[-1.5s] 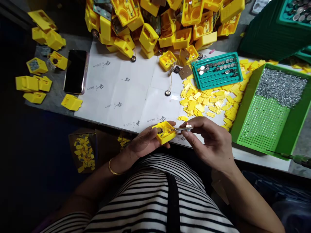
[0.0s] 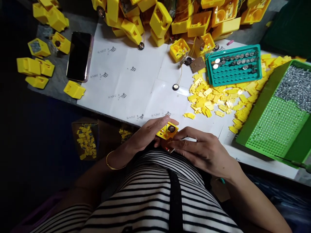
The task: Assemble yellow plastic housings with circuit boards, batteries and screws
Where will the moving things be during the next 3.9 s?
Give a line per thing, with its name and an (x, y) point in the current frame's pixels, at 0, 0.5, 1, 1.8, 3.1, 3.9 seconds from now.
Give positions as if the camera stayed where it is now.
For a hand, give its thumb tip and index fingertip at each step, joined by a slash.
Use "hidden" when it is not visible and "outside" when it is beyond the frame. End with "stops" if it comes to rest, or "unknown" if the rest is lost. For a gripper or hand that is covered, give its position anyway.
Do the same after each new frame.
yellow plastic housing: (168, 131) (167, 129) (169, 133) (168, 133) (175, 136) (173, 131)
small circuit board: (170, 149) (168, 147) (171, 146) (174, 145) (175, 136) (177, 134)
left hand: (169, 116)/(177, 124) (168, 132)/(172, 126) (165, 136)/(173, 122) (165, 135)/(173, 124) (171, 131)/(177, 123) (170, 127)/(174, 120)
right hand: (177, 150)/(166, 146) (177, 148)/(165, 144) (179, 145)/(173, 142) (178, 147)/(171, 144) (180, 135)/(176, 131) (183, 132)/(182, 131)

